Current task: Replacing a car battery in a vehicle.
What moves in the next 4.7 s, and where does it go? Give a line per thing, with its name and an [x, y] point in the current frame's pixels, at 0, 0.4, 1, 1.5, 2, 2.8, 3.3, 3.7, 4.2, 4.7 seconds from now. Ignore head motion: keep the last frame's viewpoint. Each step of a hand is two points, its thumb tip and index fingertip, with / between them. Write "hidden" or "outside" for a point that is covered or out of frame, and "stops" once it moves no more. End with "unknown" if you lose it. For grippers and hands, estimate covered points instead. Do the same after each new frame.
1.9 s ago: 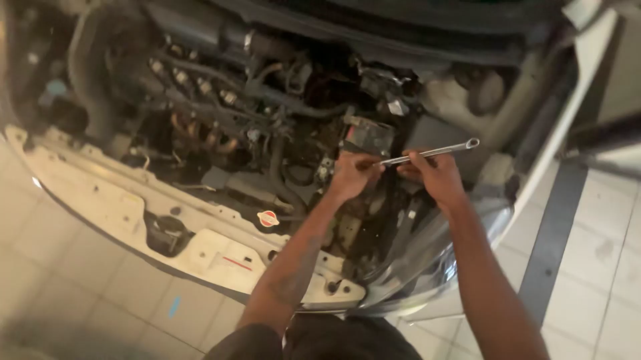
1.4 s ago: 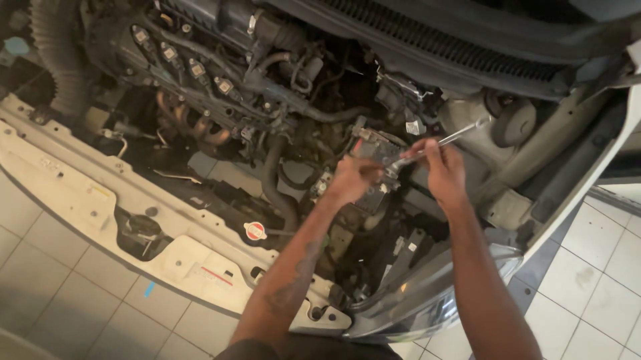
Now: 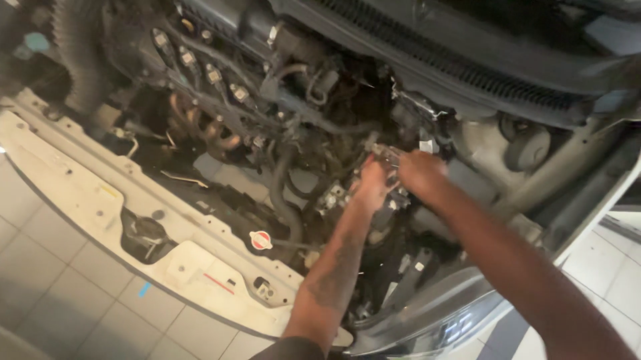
silver double-ended ring spanner: [419, 168] [420, 175] [421, 188] [421, 189] [417, 177] [430, 172] [426, 188] [416, 176] [425, 189] [422, 184]
left hand: [384, 163]/[379, 156] [385, 168]/[374, 155] [384, 164]/[391, 163] [381, 159]/[391, 162] [373, 151]/[394, 160] [371, 154]/[393, 160] [365, 155]/[391, 164] [369, 154]/[393, 161] [369, 151]/[391, 163] [366, 155]/[390, 168]
right hand: [404, 167]/[403, 166] [406, 172]/[410, 172] [403, 182]/[401, 173] [397, 183]/[398, 180] [396, 171]/[400, 173] [403, 176]/[401, 172] [403, 181]/[406, 182] [387, 173]/[391, 171] [399, 179]/[398, 175] [394, 183]/[400, 182]

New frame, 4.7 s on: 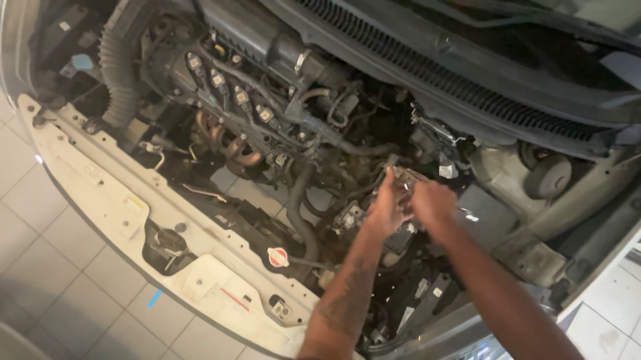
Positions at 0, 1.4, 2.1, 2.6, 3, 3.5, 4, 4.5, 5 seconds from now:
silver double-ended ring spanner: [441, 201] [446, 199] [451, 203] [456, 213] [450, 209] [445, 205] [477, 219] [486, 214] [493, 200]
dark battery terminal clamp with cable: [402, 174] [402, 172] [399, 176] [398, 173] [398, 176] [404, 174] [405, 175] [403, 175] [406, 157]
left hand: [387, 170]/[408, 184] [394, 171]/[421, 178] [407, 193]/[401, 185] [404, 182]/[397, 183] [409, 189]/[397, 186] [413, 184]/[406, 183] [413, 185]/[406, 177] [410, 185]/[407, 182] [407, 156]/[397, 148]
right hand: [413, 198]/[418, 198] [424, 190]/[422, 189] [428, 201]/[420, 191] [441, 214]/[436, 201] [431, 203]/[431, 191] [427, 199]/[425, 191] [461, 211]/[463, 207] [476, 201]/[483, 197] [480, 198]/[485, 193]

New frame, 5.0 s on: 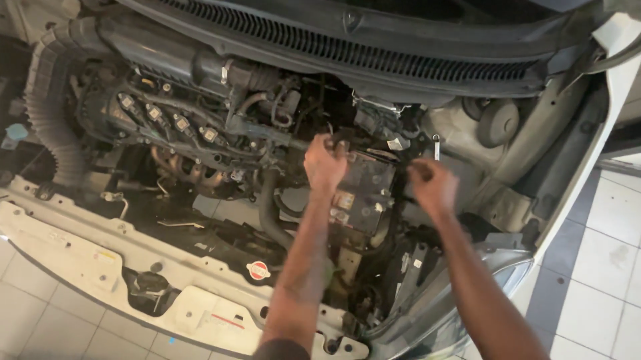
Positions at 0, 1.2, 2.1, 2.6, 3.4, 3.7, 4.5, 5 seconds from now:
silver double-ended ring spanner: [437, 160] [437, 160] [437, 160] [437, 160] [437, 160] [437, 160] [420, 173] [373, 247]
round grey strut cap: [498, 123] [464, 116] [456, 113] stops
left hand: [336, 147]/[326, 142] [337, 154]/[322, 147] [342, 159]/[337, 158] [338, 160]/[333, 156] [334, 140]/[326, 143] [344, 141]/[332, 137] [328, 189]/[316, 176] [328, 234]/[324, 204]
right hand: [416, 167]/[420, 160] [441, 131]/[457, 104] [344, 179]/[354, 170] [348, 173]/[354, 160] [356, 184]/[358, 177] [392, 196]/[392, 188] [416, 170]/[425, 163] [356, 240]/[355, 238]

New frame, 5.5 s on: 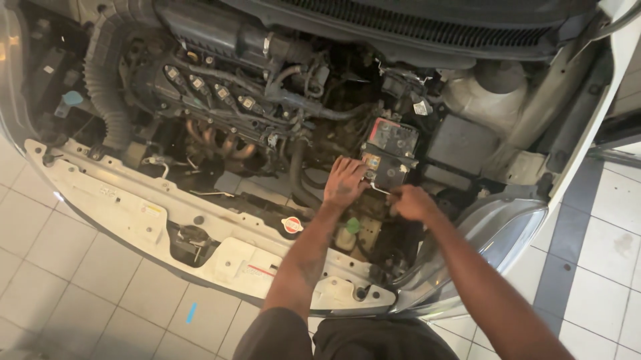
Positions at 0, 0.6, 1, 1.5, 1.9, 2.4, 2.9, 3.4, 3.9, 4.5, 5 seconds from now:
silver double-ended ring spanner: [406, 200] [404, 190] [386, 182] [407, 186] [385, 180] [395, 183] [408, 195] [397, 187] [408, 195] stops
right hand: [392, 198]/[390, 193] [393, 191]/[398, 194] [374, 188]/[375, 185] [404, 190]/[400, 187] [373, 184]/[376, 179] [378, 185]/[382, 186] [402, 203]/[399, 189] [384, 192]/[386, 189] [397, 194]/[393, 188] stops

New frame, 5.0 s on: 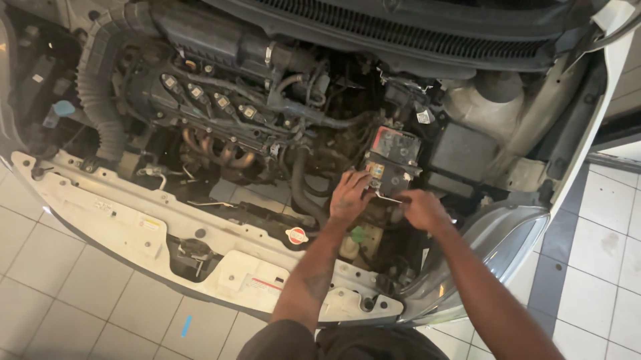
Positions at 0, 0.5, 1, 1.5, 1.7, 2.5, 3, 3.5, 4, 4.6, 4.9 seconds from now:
silver double-ended ring spanner: [415, 206] [417, 204] [406, 205] [443, 200] [452, 175] [459, 146] [465, 148] stops
left hand: [373, 195]/[371, 177] [375, 197]/[372, 178] [363, 199]/[356, 183] [379, 192]/[379, 195] [378, 191]/[380, 195] [379, 188]/[384, 195] [364, 181]/[358, 183] [369, 176]/[358, 179] [361, 179]/[356, 186] [368, 201]/[369, 178] [369, 194]/[371, 175]
right hand: [402, 206]/[395, 198] [403, 206]/[396, 201] [391, 202]/[388, 202] [429, 195]/[421, 187] [448, 172]/[447, 162] [455, 150]/[459, 139] [458, 150]/[468, 140] [379, 197]/[383, 182] [377, 194]/[383, 181] [373, 197]/[376, 182] [374, 197]/[378, 183]

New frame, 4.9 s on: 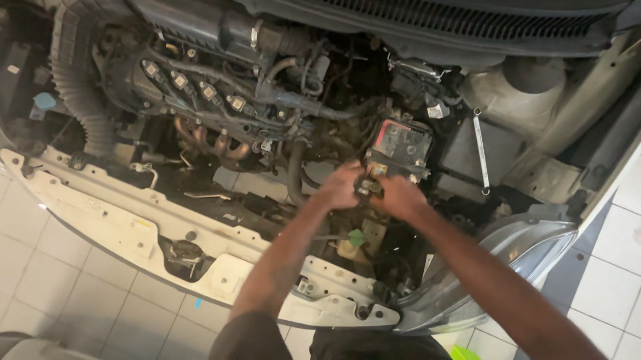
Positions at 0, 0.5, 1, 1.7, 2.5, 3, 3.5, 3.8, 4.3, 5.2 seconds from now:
silver battery terminal clamp with bolted plate: [367, 187] [368, 190] [350, 219] [375, 206] hidden hidden hidden hidden [352, 205] [352, 205]
chrome L-shaped socket wrench: hidden hidden hidden [542, 352] [542, 352] [542, 352] [519, 335] outside outside [523, 136]
left hand: [365, 196]/[368, 173] [361, 200]/[362, 183] [348, 228]/[347, 198] [382, 199]/[359, 171] outside unknown
right hand: [369, 201]/[377, 182] [374, 202]/[375, 182] [359, 232]/[365, 213] [466, 301]/[465, 287] outside [483, 333]/[489, 335] [487, 357]/[486, 355] outside outside outside

